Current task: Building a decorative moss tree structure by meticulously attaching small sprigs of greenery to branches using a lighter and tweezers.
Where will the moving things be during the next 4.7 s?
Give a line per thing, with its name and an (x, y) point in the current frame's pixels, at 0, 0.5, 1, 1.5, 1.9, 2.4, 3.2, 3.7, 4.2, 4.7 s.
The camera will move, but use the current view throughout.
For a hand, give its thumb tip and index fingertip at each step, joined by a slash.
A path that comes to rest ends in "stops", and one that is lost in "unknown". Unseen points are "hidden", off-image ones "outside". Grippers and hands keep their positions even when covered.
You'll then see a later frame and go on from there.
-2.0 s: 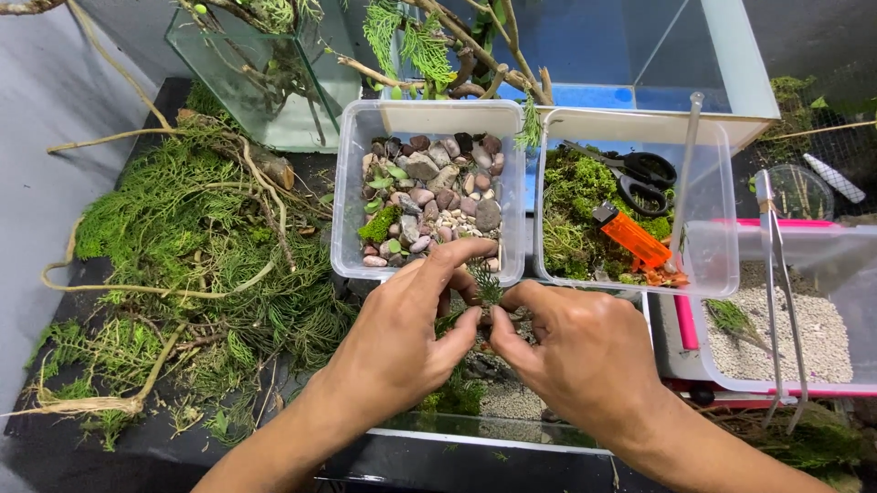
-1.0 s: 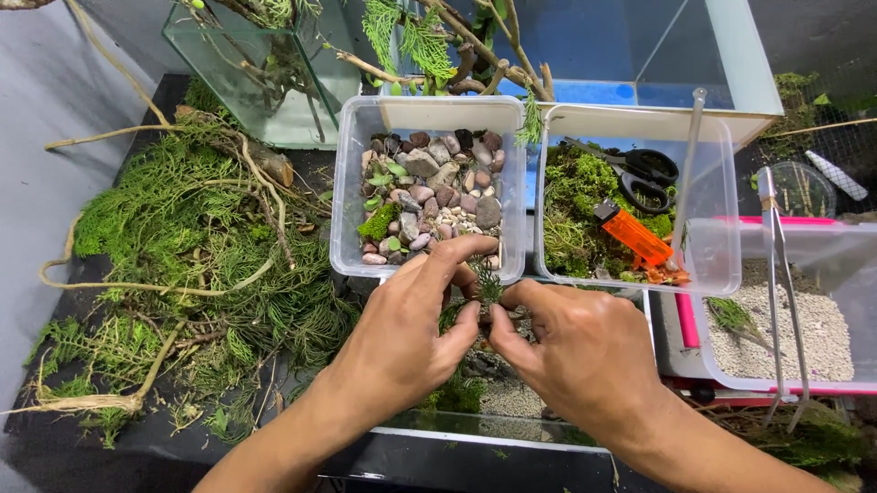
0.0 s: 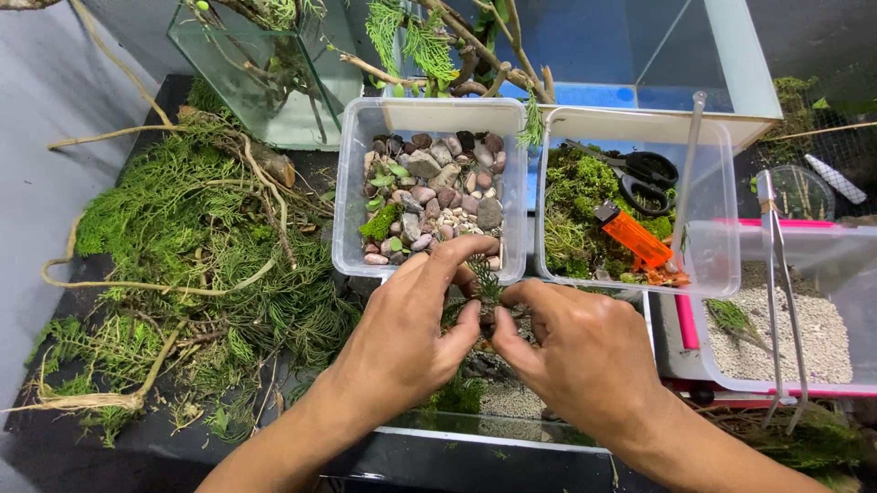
feathery green conifer sprig: hidden hidden hidden hidden (308, 452) (308, 452) (308, 452) (314, 443) (320, 407) (493, 343)
left hand: (478, 310)/(492, 243) (470, 308)/(479, 232) (412, 298)/(408, 235) (347, 316)/(339, 287) (360, 282)/(355, 252) (296, 306)/(286, 271) (307, 421)/(297, 400) (325, 445)/(321, 436) (324, 402)/(319, 386) (484, 361)/(517, 277)
right hand: (498, 311)/(506, 303) (499, 314)/(509, 307) (533, 327)/(542, 296) (570, 338)/(566, 311) (566, 341)/(561, 315) (572, 338)/(564, 319) (588, 321)/(581, 310) (583, 325)/(577, 312) (580, 328)/(571, 314) (532, 367)/(530, 327)

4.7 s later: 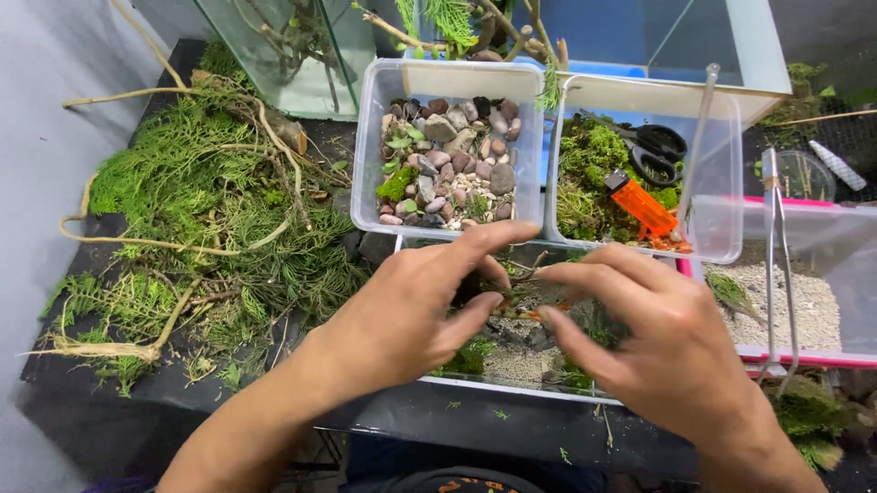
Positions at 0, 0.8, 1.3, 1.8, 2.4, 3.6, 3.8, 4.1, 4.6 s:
feathery green conifer sprig: (510, 283) (567, 254) (585, 223) (583, 222) (569, 225) (575, 222) (574, 223) (575, 222) (551, 200)
left hand: (497, 308)/(534, 225) (557, 255)/(555, 247) (560, 236)/(555, 218) (562, 238)/(564, 205) (544, 239)/(533, 221) (550, 234)/(541, 216) (552, 233)/(541, 214) (553, 232)/(540, 214) (545, 234)/(546, 213)
right hand: (542, 313)/(543, 276) (561, 288)/(552, 271) (575, 252)/(575, 234) (586, 228)/(584, 228) (579, 233)/(579, 229) (583, 234)/(584, 223) (582, 234)/(585, 225) (583, 231)/(585, 220) (564, 220)/(564, 190)

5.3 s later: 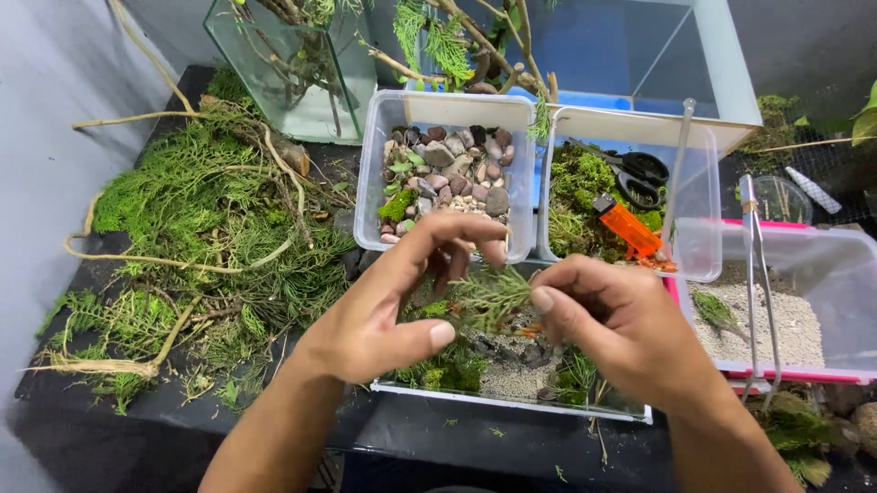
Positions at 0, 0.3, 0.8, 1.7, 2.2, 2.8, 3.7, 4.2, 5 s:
orange lighter: (628, 226) (628, 226) (628, 226) (628, 226) (628, 226) (646, 189) (602, 308) (595, 307) (590, 307)
translucent glue stick: (676, 182) (676, 182) (676, 182) (753, 120) (485, 317) (495, 305) (528, 322) stops
feathery green conifer sprig: (493, 294) (481, 292) (482, 283) (444, 268) (467, 350) (455, 354) (455, 366) stops
left hand: (448, 326)/(498, 236) (503, 306)/(499, 279) (500, 293)/(495, 286) (458, 277)/(465, 273) (503, 362)/(508, 362) (489, 369)/(482, 366) (489, 386)/(483, 379) (491, 386)/(490, 384) (488, 383)/(496, 378)
right hand: (537, 300)/(530, 310) (519, 304)/(518, 299) (525, 298)/(521, 285) (743, 93)/(731, 106) (607, 200)/(609, 188) (639, 193)/(657, 186) (618, 278)/(580, 321) (613, 279)/(574, 327) (610, 281)/(571, 329)

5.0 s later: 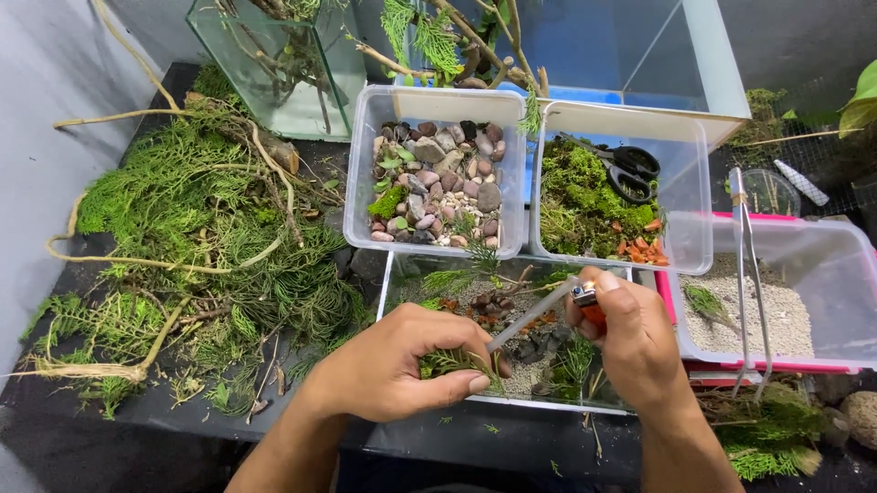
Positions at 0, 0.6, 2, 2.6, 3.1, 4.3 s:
orange lighter: (589, 304) (590, 307) (593, 305) (591, 306) (603, 302) (641, 228)
translucent glue stick: (525, 319) (527, 318) (526, 318) (528, 316) (528, 316) (509, 296)
left hand: (486, 382)/(494, 377) (487, 379)/(491, 378) (488, 380)/(491, 377) (487, 381)/(490, 376) (486, 380)/(491, 373) (475, 364)/(476, 361)
right hand: (607, 277)/(569, 326) (605, 277)/(568, 323) (611, 277)/(569, 319) (607, 279)/(567, 317) (627, 273)/(569, 309) (522, 300)/(490, 290)

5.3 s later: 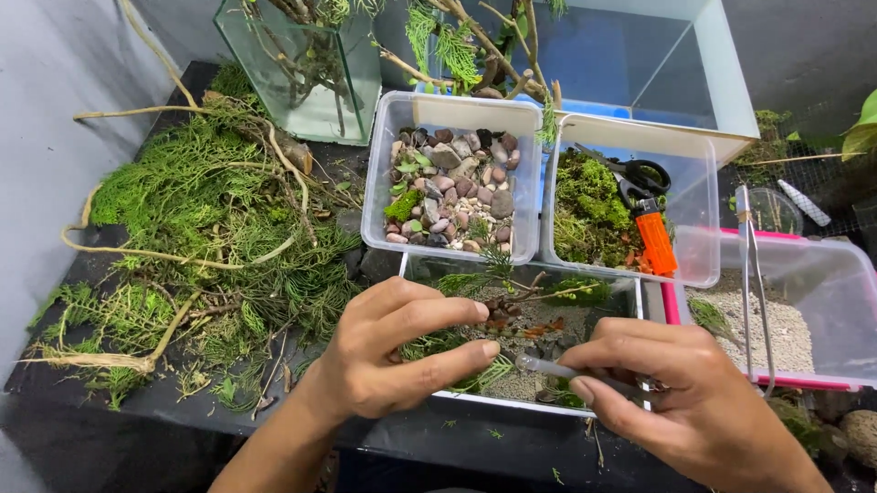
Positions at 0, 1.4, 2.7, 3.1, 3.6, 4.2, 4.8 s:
translucent glue stick: (582, 378) (583, 367) (580, 362) (674, 282) (685, 161) stops
feathery green conifer sprig: (466, 359) (465, 364) (464, 363) (475, 349) (484, 268) (556, 245) (575, 239)
left hand: (476, 353)/(495, 342) (474, 357)/(489, 351) (476, 349)/(486, 344) (484, 344)/(487, 330) (487, 286)/(504, 270) (532, 259)/(554, 235) (551, 234)/(598, 187)
right hand: (572, 380)/(559, 372) (563, 372)/(559, 362) (563, 366)/(552, 351) (674, 253)/(674, 245) (677, 116)/(702, 128) (573, 272)/(570, 246) (561, 260)/(556, 258)

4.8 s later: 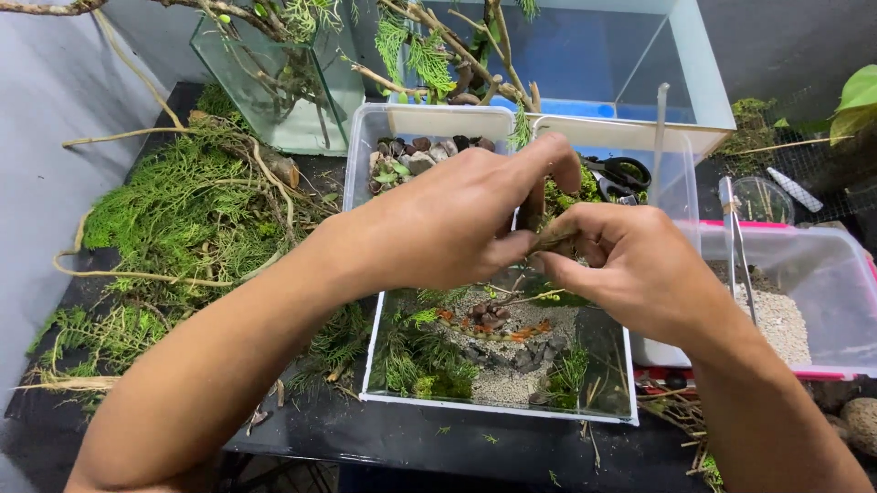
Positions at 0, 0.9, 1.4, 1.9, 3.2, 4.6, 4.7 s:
feathery green conifer sprig: (548, 242) (541, 259) (541, 256) (542, 255) (539, 258) stops
left hand: (521, 240)/(564, 191) (495, 292)/(487, 289) (500, 276)/(489, 287) (497, 280)/(494, 286) (502, 276)/(493, 289) (465, 308)/(480, 285) (445, 309)/(463, 295)

